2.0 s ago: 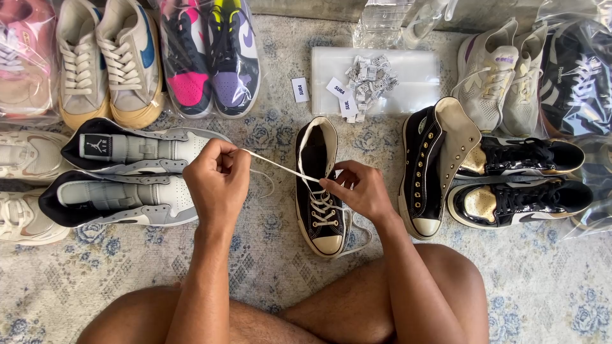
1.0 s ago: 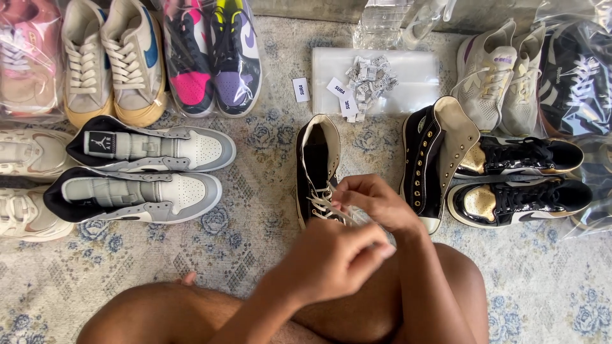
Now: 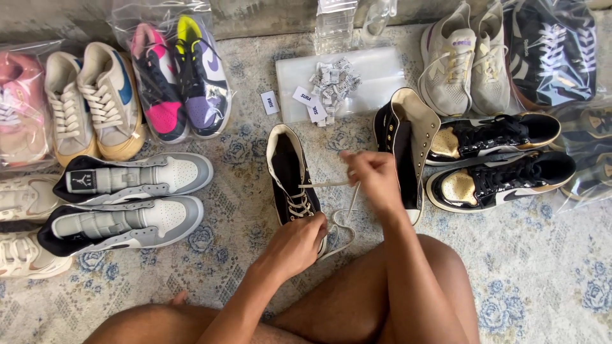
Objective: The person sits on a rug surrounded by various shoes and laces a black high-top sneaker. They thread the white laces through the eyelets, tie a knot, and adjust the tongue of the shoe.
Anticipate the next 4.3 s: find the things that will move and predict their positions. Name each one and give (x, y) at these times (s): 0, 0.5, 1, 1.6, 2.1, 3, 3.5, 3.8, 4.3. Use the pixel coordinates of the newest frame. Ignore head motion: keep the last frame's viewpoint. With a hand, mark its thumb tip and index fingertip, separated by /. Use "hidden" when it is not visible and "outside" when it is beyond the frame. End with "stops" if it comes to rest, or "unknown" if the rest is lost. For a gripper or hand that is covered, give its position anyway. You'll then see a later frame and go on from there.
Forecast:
white shoelace: (320, 191) (296, 203) (284, 205) (248, 228) (280, 217) (286, 207) stops
left hand: (320, 232)/(322, 234) (273, 203)/(255, 232) (230, 241)/(217, 256) (107, 296)/(123, 282) (250, 220)/(251, 203) (241, 190)/(243, 177) (232, 188)/(229, 176) (222, 185)/(220, 172) (185, 184)/(184, 173)
right hand: (343, 156)/(349, 178) (308, 194)/(312, 189) (304, 189)/(309, 187) (295, 212)/(296, 206) (302, 220)/(307, 218) (294, 220)/(296, 211) (313, 222)/(309, 216) (323, 221)/(317, 216) (321, 217)/(325, 210)

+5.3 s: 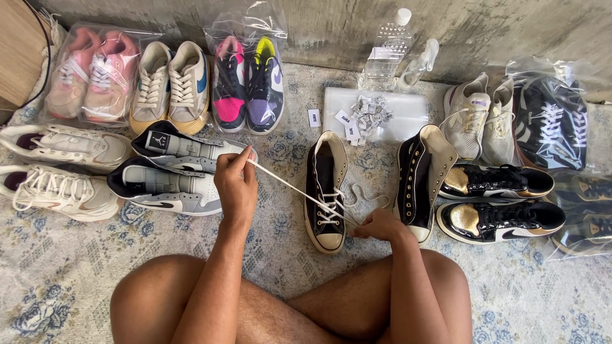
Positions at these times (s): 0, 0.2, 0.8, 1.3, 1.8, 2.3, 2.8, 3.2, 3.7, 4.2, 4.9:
left hand: (254, 158)/(251, 147) (266, 164)/(260, 153) (309, 188)/(309, 182) (315, 191)/(319, 184) (314, 189)/(323, 181) (306, 188)/(316, 181) (326, 189)/(319, 192) (315, 192)/(316, 196) (318, 193)/(317, 198) (321, 194)/(316, 199) (319, 220)/(317, 220)
right hand: (354, 232)/(361, 233) (351, 229)/(355, 223) (328, 199)/(328, 188) (325, 193)/(323, 183) (325, 190)/(325, 180) (333, 185)/(332, 178) (338, 188)/(340, 189) (345, 187)/(341, 194) (349, 193)/(347, 195) (346, 201)/(346, 204) (337, 210)/(342, 209)

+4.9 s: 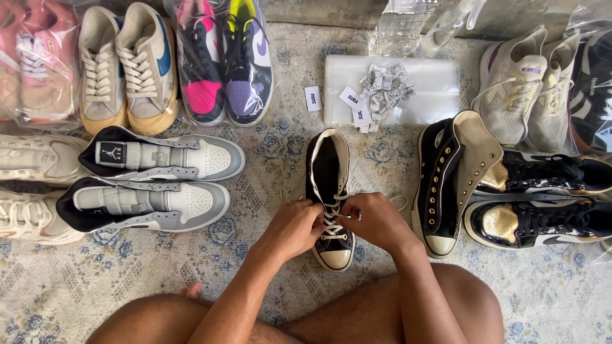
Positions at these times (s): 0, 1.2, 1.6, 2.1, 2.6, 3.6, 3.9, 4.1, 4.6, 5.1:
white shoelace: (331, 218) (324, 224) (332, 219) (330, 219) (329, 220) (333, 221) (333, 217) (333, 220) (331, 223) (334, 232)
left hand: (319, 228)/(316, 228) (241, 224)/(230, 227) (335, 230)/(331, 219) (315, 221)/(313, 227) (301, 220)/(297, 225) (297, 217)/(297, 219) (301, 214)/(304, 216) (308, 214)/(312, 217) (312, 220)/(314, 221) (298, 226)/(301, 224)
right hand: (340, 224)/(347, 219) (344, 226)/(355, 227) (337, 221)/(348, 228) (338, 220)/(326, 208) (346, 229)/(334, 220) (362, 249)/(371, 238) (362, 252)/(361, 235) (359, 242)/(354, 225) (340, 233)/(334, 235) (383, 274)/(386, 276)

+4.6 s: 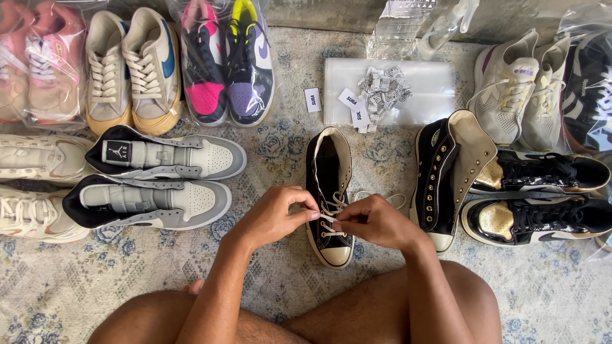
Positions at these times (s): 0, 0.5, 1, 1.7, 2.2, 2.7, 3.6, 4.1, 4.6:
white shoelace: (331, 218) (334, 226) (336, 218) (333, 220) (333, 221) (339, 213) (332, 218) (330, 223) (334, 230)
left hand: (312, 215)/(314, 216) (298, 222)/(302, 220) (337, 229)/(332, 216) (303, 206)/(311, 201) (299, 202)/(306, 196) (302, 194)/(306, 187) (314, 203)/(320, 194) (309, 201)/(316, 191) (293, 191)/(295, 185)
right hand: (339, 227)/(334, 229) (381, 266)/(385, 267) (342, 234)/(340, 243) (354, 212)/(357, 193) (352, 237)/(359, 242) (393, 217)/(393, 223) (329, 228)/(324, 207) (330, 247)/(333, 247) (346, 296)/(349, 294)

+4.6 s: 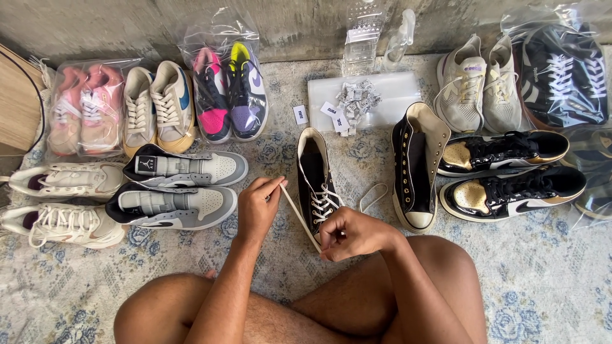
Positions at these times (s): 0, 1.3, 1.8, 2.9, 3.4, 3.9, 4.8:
left hand: (283, 184)/(285, 179) (298, 190)/(296, 181) (306, 195)/(307, 188) (297, 199)/(301, 200) (299, 203)/(299, 202) (300, 199)/(304, 197) (304, 197)/(304, 197)
right hand: (325, 260)/(328, 258) (311, 223)/(311, 206) (308, 201)/(308, 195) (320, 199)/(320, 195) (314, 194)/(319, 183) (307, 193)/(310, 183) (318, 186)/(313, 188)

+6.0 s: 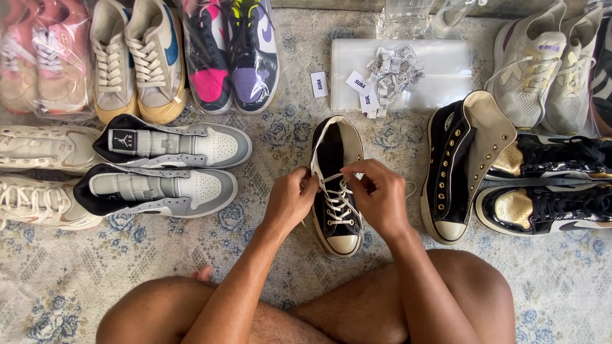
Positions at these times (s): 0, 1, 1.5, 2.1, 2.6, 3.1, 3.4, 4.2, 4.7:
white shoelace: (338, 197) (345, 199) (336, 193) (342, 194) (340, 192) (339, 194) (344, 190) (350, 195) (340, 202)
left hand: (312, 179)/(315, 184) (360, 283)/(351, 276) (270, 171)/(273, 178) (333, 204)/(328, 195) (314, 196)/(309, 199) (302, 201)/(301, 196) (334, 184)/(319, 179) (314, 174)/(309, 175) (331, 210)/(321, 205)
right hand: (349, 174)/(344, 171) (375, 169)/(370, 168) (376, 168)/(370, 167) (373, 169)/(368, 167) (374, 168)/(369, 167) (373, 166)/(369, 165) (378, 163)/(381, 155) (439, 161)/(424, 137) (350, 197)/(357, 192)

